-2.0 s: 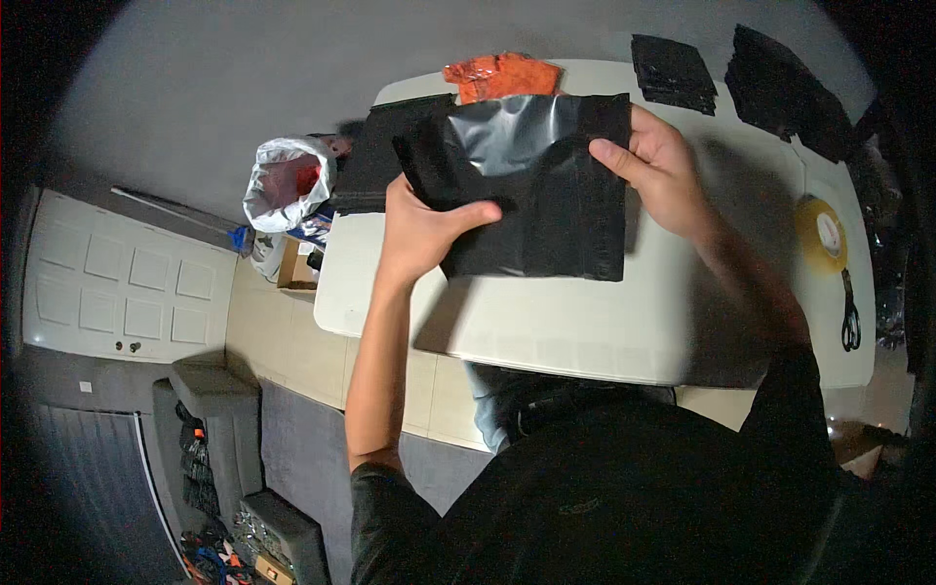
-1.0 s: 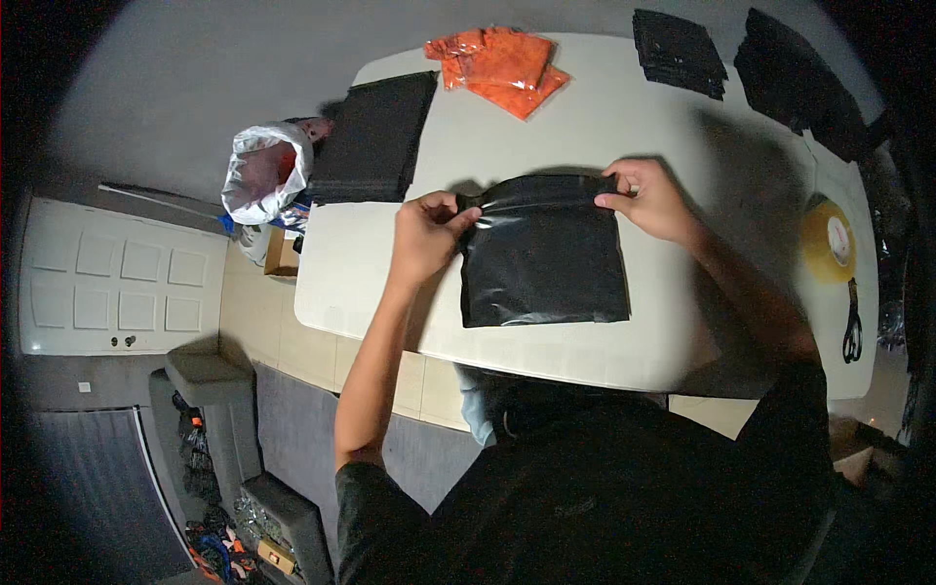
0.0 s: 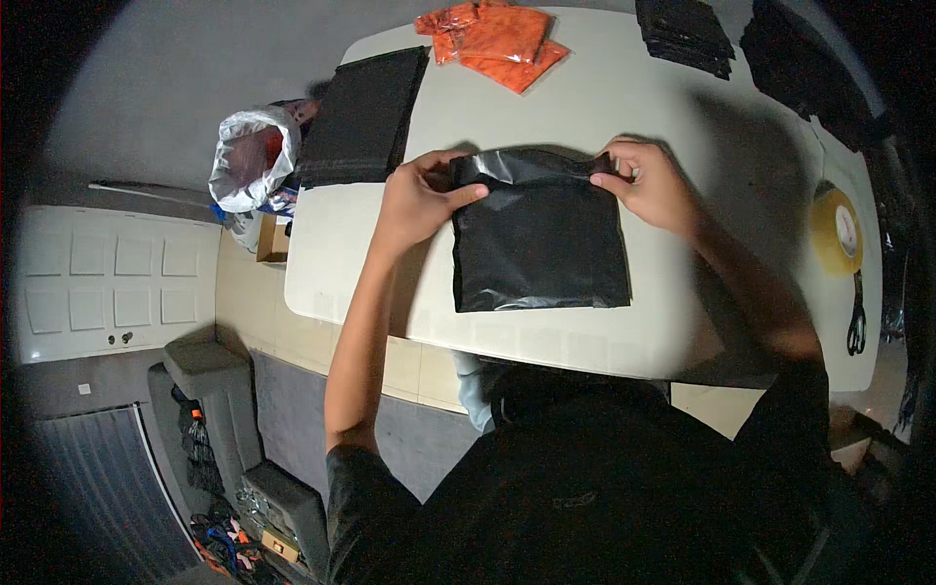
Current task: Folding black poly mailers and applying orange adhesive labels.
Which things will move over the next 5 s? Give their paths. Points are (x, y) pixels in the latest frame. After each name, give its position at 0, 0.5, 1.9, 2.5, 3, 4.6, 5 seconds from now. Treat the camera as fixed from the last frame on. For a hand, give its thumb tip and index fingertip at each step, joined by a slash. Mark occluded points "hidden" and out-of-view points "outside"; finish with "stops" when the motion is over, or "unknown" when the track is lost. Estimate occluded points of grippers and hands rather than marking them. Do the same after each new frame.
black poly mailer: (540, 231) (539, 240) (540, 255) stops
left hand: (484, 189)/(469, 166) (557, 202)/(549, 166) (521, 200)/(511, 180) (477, 221)/(499, 207) (457, 234)/(470, 220) (577, 258)/(570, 220) (541, 265)/(542, 233)
right hand: (597, 180)/(604, 171) (587, 183)/(587, 164) (592, 216)/(574, 191) (598, 220)/(590, 207) (611, 234)/(591, 204) (611, 256)/(597, 220) (575, 294)/(575, 218)

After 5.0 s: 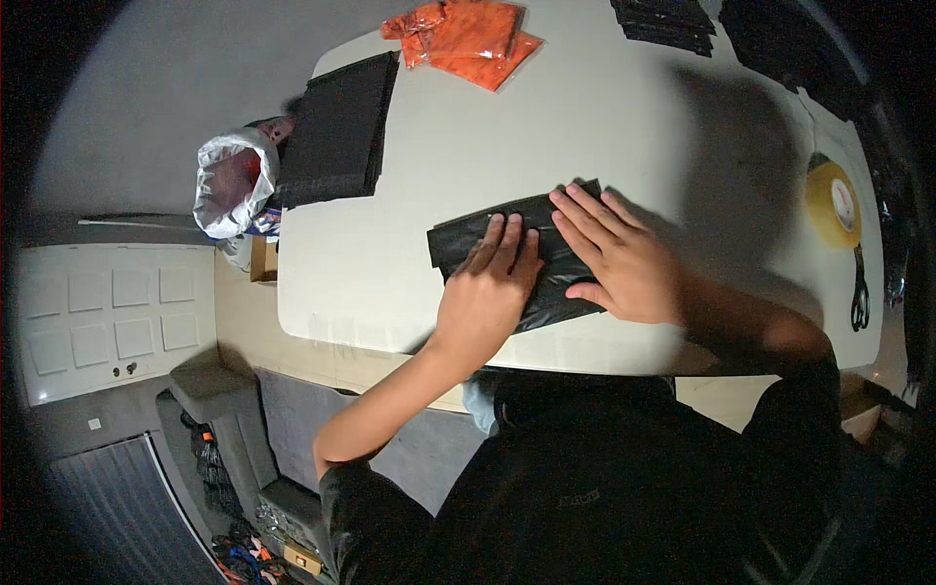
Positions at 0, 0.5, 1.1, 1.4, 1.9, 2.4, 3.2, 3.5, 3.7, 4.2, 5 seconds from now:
left hand: (532, 267)/(530, 234) (510, 273)/(483, 217) (432, 256)/(455, 225) (427, 251)/(435, 210) (451, 253)/(482, 233) (430, 262)/(440, 237) (432, 252)/(439, 232) (415, 246)/(417, 238) (412, 234)/(418, 216) (532, 277)/(530, 238) (572, 441)/(579, 440)
right hand: (570, 294)/(563, 216) (543, 276)/(530, 206) (538, 276)/(521, 203) (539, 275)/(520, 205) (536, 281)/(521, 218) (574, 277)/(551, 218) (576, 242)/(580, 229) (581, 242)/(576, 229) (582, 240)/(578, 228) (597, 241)/(590, 232) (612, 241)/(595, 226)

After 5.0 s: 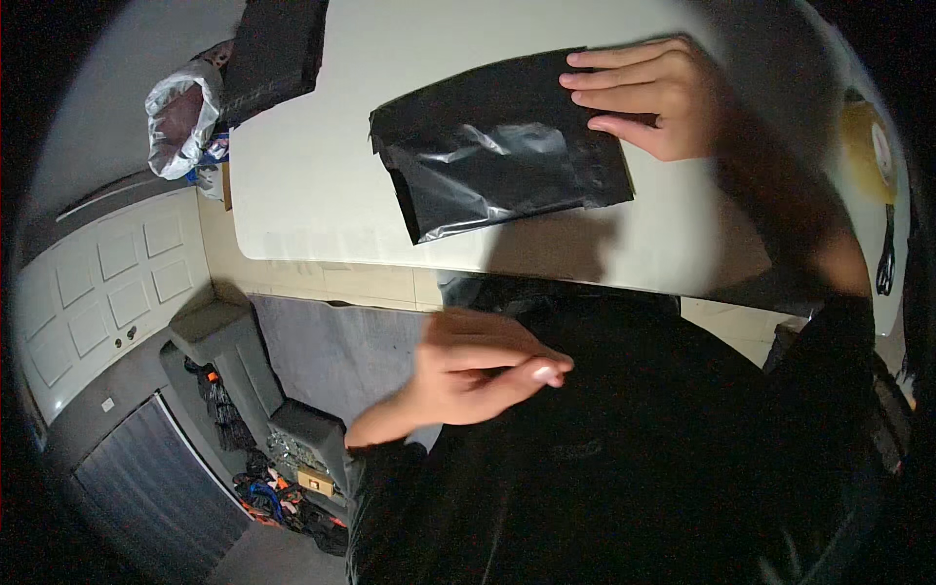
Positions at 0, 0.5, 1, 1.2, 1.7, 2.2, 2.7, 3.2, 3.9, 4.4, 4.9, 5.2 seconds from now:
left hand: (549, 369)/(560, 368) (553, 295)/(556, 286) (532, 289)/(545, 291) (496, 147)/(519, 136) (532, 174)/(535, 154) (531, 177)/(524, 141) (531, 163)/(523, 127) (544, 180)/(533, 145) (538, 177)/(538, 153) (542, 185)/(542, 161) (454, 224)/(447, 178) (427, 153)/(408, 103)
right hand: (607, 120)/(584, 100) (605, 134)/(583, 100) (598, 133)/(582, 97) (597, 137)/(581, 101) (596, 137)/(585, 99) (600, 137)/(578, 101) (596, 138)/(583, 102) (597, 136)/(589, 98) (609, 127)/(554, 80) (593, 206)/(542, 110) (592, 207)/(540, 101) (582, 217)/(529, 110)

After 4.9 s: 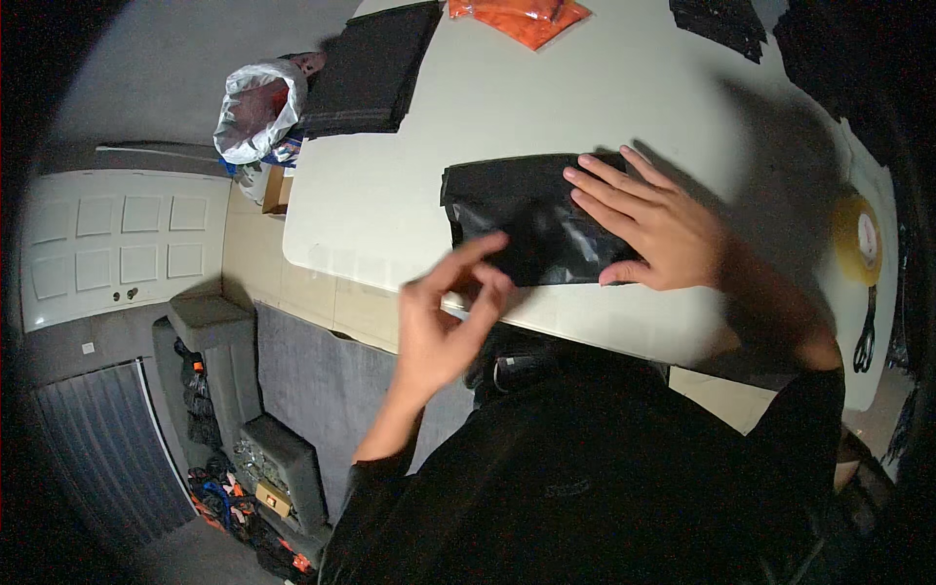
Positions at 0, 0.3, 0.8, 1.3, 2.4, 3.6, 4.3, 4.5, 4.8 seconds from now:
clear tape strip: hidden hidden hidden hidden hidden hidden (445, 295) (438, 303) (478, 214)
left hand: (496, 283)/(498, 244) (480, 219)/(474, 173) (485, 206)/(482, 139) (473, 190)/(497, 152) (510, 240)/(510, 184) (443, 331)/(460, 330) (441, 315)/(449, 317) (421, 331)/(428, 330) (452, 249)/(472, 232)
right hand: (606, 288)/(580, 194) (597, 295)/(571, 201) (526, 207)/(505, 143) (528, 198)/(502, 140) (530, 222)/(506, 179) (569, 262)/(524, 194) (559, 261)/(531, 197) (558, 260)/(534, 212) (551, 265)/(537, 226)

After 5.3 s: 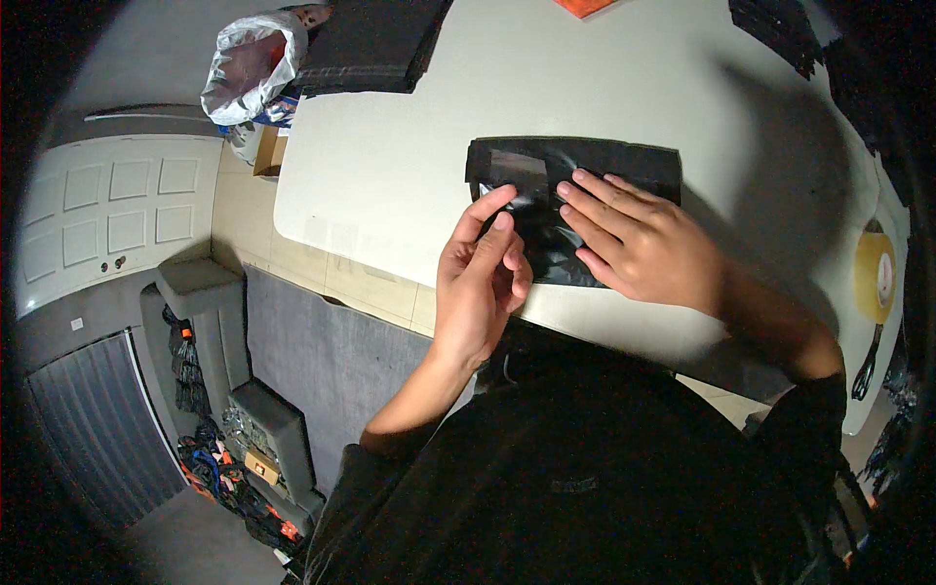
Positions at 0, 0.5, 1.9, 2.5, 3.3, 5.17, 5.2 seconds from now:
black poly mailer: (573, 212) (574, 210) (574, 206) (577, 188) (620, 136) (616, 194) (617, 194)
left hand: (499, 214)/(508, 191) (500, 223)/(516, 203) (465, 240)/(452, 229) (485, 204)/(460, 199) (595, 123)/(564, 81) (564, 174)/(590, 159) (563, 175)/(585, 159)
right hand: (584, 258)/(573, 213) (586, 257)/(575, 211) (537, 146)/(531, 119) (529, 114)/(531, 99) (643, 55)/(640, 59) (677, 198)/(657, 175) (677, 200)/(657, 178)

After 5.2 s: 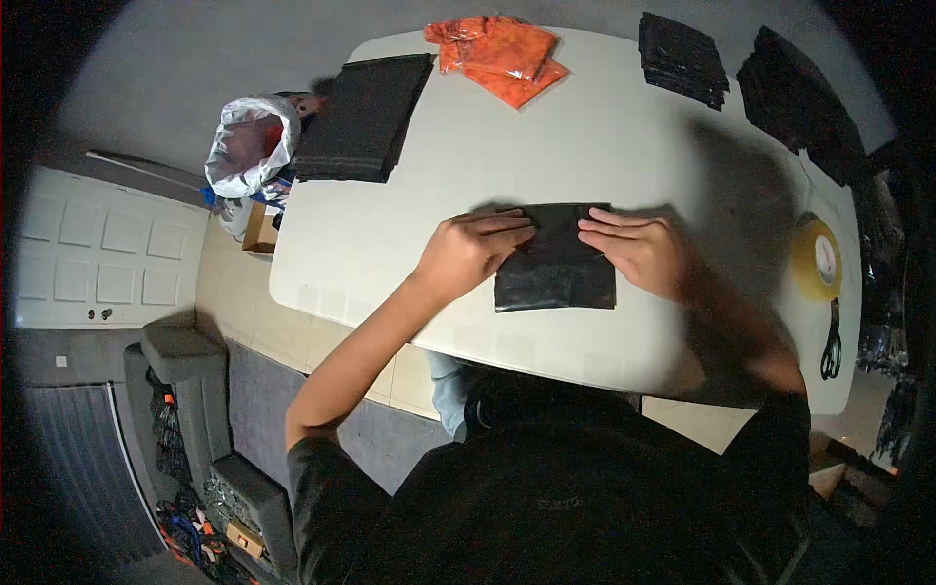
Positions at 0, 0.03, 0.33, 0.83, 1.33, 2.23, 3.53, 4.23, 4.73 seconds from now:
clear tape strip: hidden hidden hidden hidden hidden hidden (526, 293) (556, 271) (551, 273)
left hand: (511, 246)/(530, 231) (510, 246)/(526, 231) (510, 256)/(524, 236) (505, 267)/(535, 255) (498, 277)/(526, 271) (512, 415)/(542, 415) (503, 340)/(515, 310) (560, 327)/(556, 284) (553, 334)/(553, 291)
right hand: (607, 251)/(586, 235) (607, 253)/(587, 238) (600, 268)/(584, 245) (599, 282)/(588, 252) (609, 282)/(592, 254) (584, 338)/(576, 266) (583, 330)/(578, 288) (589, 329)/(579, 290) (591, 329)/(579, 290)

